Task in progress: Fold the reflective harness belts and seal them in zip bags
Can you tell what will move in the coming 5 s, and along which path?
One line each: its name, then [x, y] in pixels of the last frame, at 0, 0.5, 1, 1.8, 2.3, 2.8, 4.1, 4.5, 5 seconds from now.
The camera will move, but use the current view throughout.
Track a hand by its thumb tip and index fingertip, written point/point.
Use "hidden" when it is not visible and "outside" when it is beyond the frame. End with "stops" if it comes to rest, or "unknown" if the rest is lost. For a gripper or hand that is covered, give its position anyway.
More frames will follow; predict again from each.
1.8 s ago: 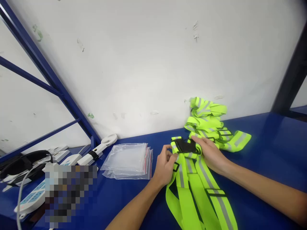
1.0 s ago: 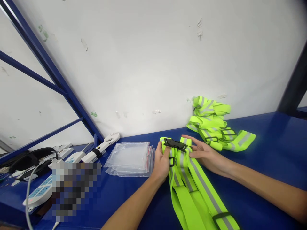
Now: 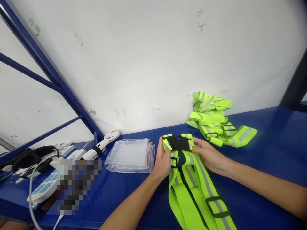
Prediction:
neon reflective harness belt: [189, 179] [190, 178] [190, 176] [191, 175] [188, 173] [189, 174] [191, 170] [184, 171] [194, 176]
left hand: [171, 143]/[168, 135] [177, 147]/[175, 141] [181, 149]/[181, 143] [182, 148]/[178, 142] [170, 142]/[172, 137] [161, 136]/[167, 135] [180, 145]/[172, 133] [177, 143]/[172, 135] [173, 140]/[184, 142]
right hand: [186, 148]/[180, 137] [185, 144]/[182, 138] [183, 147]/[182, 139] [186, 145]/[181, 131] [185, 142]/[183, 135] [188, 146]/[186, 143] [189, 143]/[188, 136] [186, 143]/[185, 133] [196, 141]/[188, 135]

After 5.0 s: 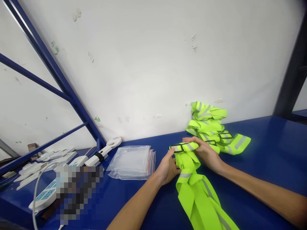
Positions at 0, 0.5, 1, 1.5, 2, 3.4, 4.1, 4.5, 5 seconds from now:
neon reflective harness belt: [193, 182] [194, 176] [187, 172] [184, 161] [185, 150] [181, 153] [185, 153] [190, 149] [184, 158]
left hand: [173, 146]/[184, 149] [179, 155]/[176, 146] [176, 155]/[174, 145] [172, 148]/[163, 139] [174, 147]/[174, 141] [176, 156]/[173, 142] [176, 158]/[175, 141] [185, 157]/[176, 142] [180, 154]/[176, 151]
right hand: [194, 148]/[187, 142] [187, 151]/[182, 142] [190, 142]/[180, 144] [189, 148]/[186, 138] [188, 149]/[188, 134] [184, 164]/[177, 151] [186, 159]/[182, 149] [188, 145]/[189, 140] [184, 150]/[181, 144]

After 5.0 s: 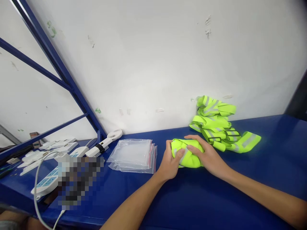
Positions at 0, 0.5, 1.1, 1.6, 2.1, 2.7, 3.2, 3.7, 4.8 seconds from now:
neon reflective harness belt: [187, 153] [181, 153] [183, 150] [187, 145] [187, 144] [186, 153] [189, 147] [187, 150] [188, 153]
clear zip bag: [131, 153] [131, 153] [130, 154] [138, 146] [157, 150] [156, 153] [161, 151] [165, 152] [169, 155]
left hand: [183, 149]/[179, 146] [174, 144]/[173, 148] [147, 156]/[146, 143] [146, 138]/[149, 134] [170, 143]/[168, 142] [179, 155]/[171, 145] [190, 166]/[181, 138] [190, 165]/[181, 138] [196, 166]/[187, 142]
right hand: [188, 146]/[185, 139] [177, 148]/[177, 145] [181, 142]/[185, 144] [186, 135]/[185, 134] [187, 137]/[186, 134] [185, 149]/[185, 144] [189, 139]/[188, 137] [187, 143]/[185, 140] [185, 147]/[186, 146]

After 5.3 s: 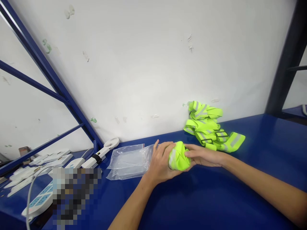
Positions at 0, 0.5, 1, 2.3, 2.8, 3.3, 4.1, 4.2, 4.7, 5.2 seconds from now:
neon reflective harness belt: [179, 157] [179, 160] [171, 160] [162, 159] [166, 171] [164, 173] [165, 173] stops
clear zip bag: [162, 158] [163, 160] [172, 160] [173, 161] [172, 166] [168, 168] [169, 169] stops
left hand: [186, 169]/[177, 145] [192, 181]/[182, 149] [202, 171]/[191, 149] [191, 147]/[195, 135] [184, 150]/[176, 154] [170, 148]/[169, 155] [172, 146]/[173, 147] stops
right hand: [184, 153]/[174, 147] [180, 160]/[178, 154] [177, 159]/[177, 154] unknown

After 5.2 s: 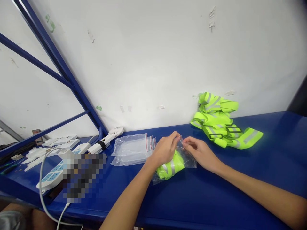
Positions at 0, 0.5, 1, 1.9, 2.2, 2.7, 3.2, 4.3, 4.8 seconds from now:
left hand: [179, 138]/[181, 141] [181, 140]/[182, 143] [177, 137]/[178, 141] [175, 136]/[177, 142] [176, 136]/[177, 142] [175, 136]/[175, 141] [173, 135]/[174, 140] stops
right hand: [183, 144]/[182, 146] [182, 143]/[181, 146] [183, 145]/[185, 150] [185, 148]/[186, 153] [184, 148]/[186, 153] [186, 151]/[190, 158] [186, 153]/[188, 157] [194, 159]/[197, 162] [194, 152]/[191, 153]

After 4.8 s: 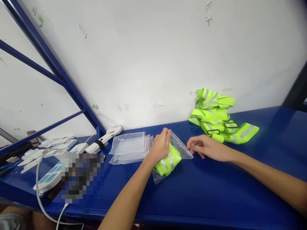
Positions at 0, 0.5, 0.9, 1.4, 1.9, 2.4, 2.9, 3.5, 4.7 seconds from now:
neon reflective harness belt: [168, 160] [168, 161] [168, 160] [167, 161] [168, 161] [169, 159] [170, 161] [171, 160] [147, 115]
clear zip bag: [171, 157] [171, 157] [171, 156] [171, 156] [171, 156] [173, 156] [174, 156] [173, 156] [148, 114]
left hand: [171, 132]/[171, 137] [171, 132]/[172, 137] [171, 132]/[172, 137] [171, 132]/[172, 138] [171, 132]/[172, 138] [169, 131]/[171, 137] [171, 132]/[172, 137] [169, 130]/[170, 136] [155, 142]/[153, 137]
right hand: [192, 149]/[188, 150] [189, 152]/[188, 157] [191, 155]/[194, 157] [192, 156]/[195, 159] [192, 157]/[197, 159] [195, 149]/[198, 153] [194, 153]/[195, 156] [185, 143]/[188, 149] [159, 106]/[154, 110]

